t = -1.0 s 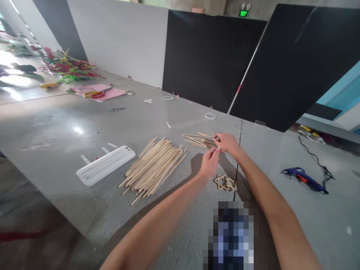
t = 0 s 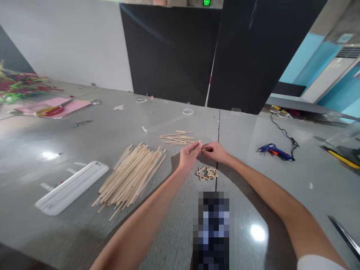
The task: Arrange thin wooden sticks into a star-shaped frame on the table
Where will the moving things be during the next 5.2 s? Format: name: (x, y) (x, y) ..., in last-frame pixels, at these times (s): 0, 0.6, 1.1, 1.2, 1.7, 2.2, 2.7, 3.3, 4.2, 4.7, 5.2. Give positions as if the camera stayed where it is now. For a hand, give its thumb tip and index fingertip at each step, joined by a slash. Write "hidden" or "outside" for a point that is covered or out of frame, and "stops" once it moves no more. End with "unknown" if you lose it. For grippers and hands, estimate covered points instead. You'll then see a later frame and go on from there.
short wooden stick: (200, 145) (200, 147) (200, 147) (200, 147) (201, 145) (201, 145) (200, 145) (209, 151) (200, 148) (194, 143) (195, 143)
left hand: (204, 144)/(203, 143) (201, 148)/(202, 146) (201, 147)/(202, 147) (201, 145)/(202, 146) (203, 144)/(206, 148) (203, 142)/(206, 148) (202, 141)/(204, 149) (213, 151)/(211, 156) (204, 145)/(204, 152) (195, 140)/(198, 146) unknown
right hand: (198, 152)/(200, 156) (199, 152)/(200, 155) (198, 152)/(200, 155) (199, 152)/(200, 154) (194, 137)/(194, 137) (187, 138)/(189, 138) (185, 142)/(185, 142) (195, 134)/(196, 134) (180, 139)/(178, 140) (181, 137)/(181, 138) (199, 142)/(201, 145)

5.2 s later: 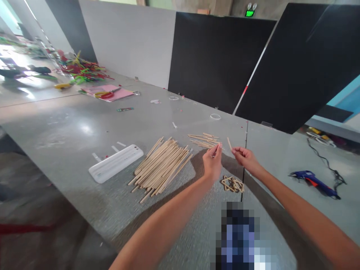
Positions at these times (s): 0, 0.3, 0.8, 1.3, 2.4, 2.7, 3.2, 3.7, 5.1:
short wooden stick: (226, 150) (226, 150) (230, 154) (224, 158) (228, 155) (231, 156) (231, 158) (224, 157) hidden
short wooden stick: (229, 143) (230, 154) (232, 157) (230, 161) (234, 158) (235, 159) (234, 161) (233, 155) (187, 122)
right hand: (230, 150)/(228, 153) (223, 163)/(224, 164) (226, 160)/(224, 162) (226, 162)/(225, 163) (228, 160)/(228, 162) (228, 163)/(229, 168) (226, 164)/(231, 170) (229, 160)/(229, 162) (245, 149)/(246, 144)

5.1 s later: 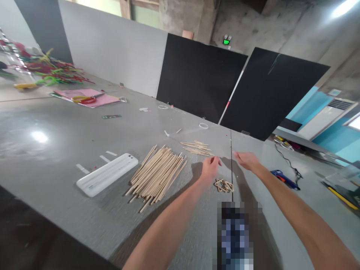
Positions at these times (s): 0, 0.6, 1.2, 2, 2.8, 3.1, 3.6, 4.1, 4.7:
thin wooden stick: hidden hidden hidden hidden (200, 137) (228, 156) (318, 234) (310, 228) (305, 236)
left hand: (219, 157)/(220, 166) (222, 159)/(220, 169) (228, 165)/(221, 171) (185, 151)/(185, 149) (198, 144)/(195, 145) (234, 159)/(225, 164) (337, 255)/(308, 259) unknown
right hand: (232, 154)/(232, 150) (284, 199)/(275, 205) (279, 198)/(269, 205) (277, 197)/(267, 204) (274, 196)/(266, 203) (277, 195)/(268, 204) (328, 231)/(292, 232) (313, 216)/(304, 238) (308, 220)/(294, 240)

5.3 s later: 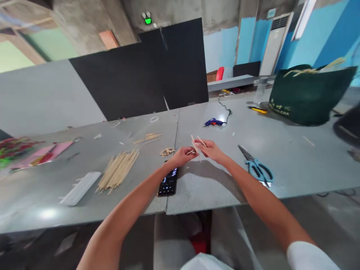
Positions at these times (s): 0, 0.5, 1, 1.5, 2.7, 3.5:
thin wooden stick: (202, 142) (205, 144) (202, 146) (202, 151) (219, 139) (213, 151)
thin wooden stick: (195, 146) (200, 153) (201, 155) (200, 157) (203, 147) (205, 146)
left hand: (199, 155)/(196, 156) (202, 156)/(202, 158) (203, 157)/(202, 160) (203, 160)/(202, 163) (196, 136)/(206, 144) (203, 137)/(206, 144)
right hand: (194, 144)/(193, 146) (198, 150)/(201, 150) (195, 148)/(203, 152) (198, 142)/(200, 153) (216, 124)/(218, 137) (200, 141)/(207, 147)

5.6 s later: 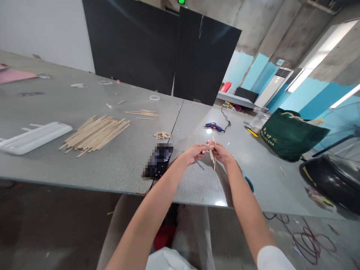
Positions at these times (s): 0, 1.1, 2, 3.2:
thin wooden stick: (214, 157) (216, 157) (211, 149) (212, 156)
thin wooden stick: (211, 156) (212, 152) (204, 148) (211, 153)
left hand: (216, 147)/(206, 150) (218, 148)/(209, 153) (209, 144)/(207, 147) (216, 144)/(215, 151)
right hand: (206, 142)/(206, 144) (216, 134)/(215, 138) (219, 134)/(216, 135) (208, 139)/(207, 145)

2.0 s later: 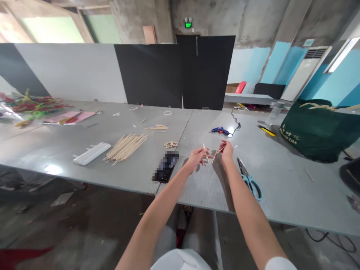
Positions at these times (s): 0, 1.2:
left hand: (210, 148)/(209, 151) (214, 148)/(215, 155)
right hand: (222, 138)/(220, 139) (207, 144)/(209, 150)

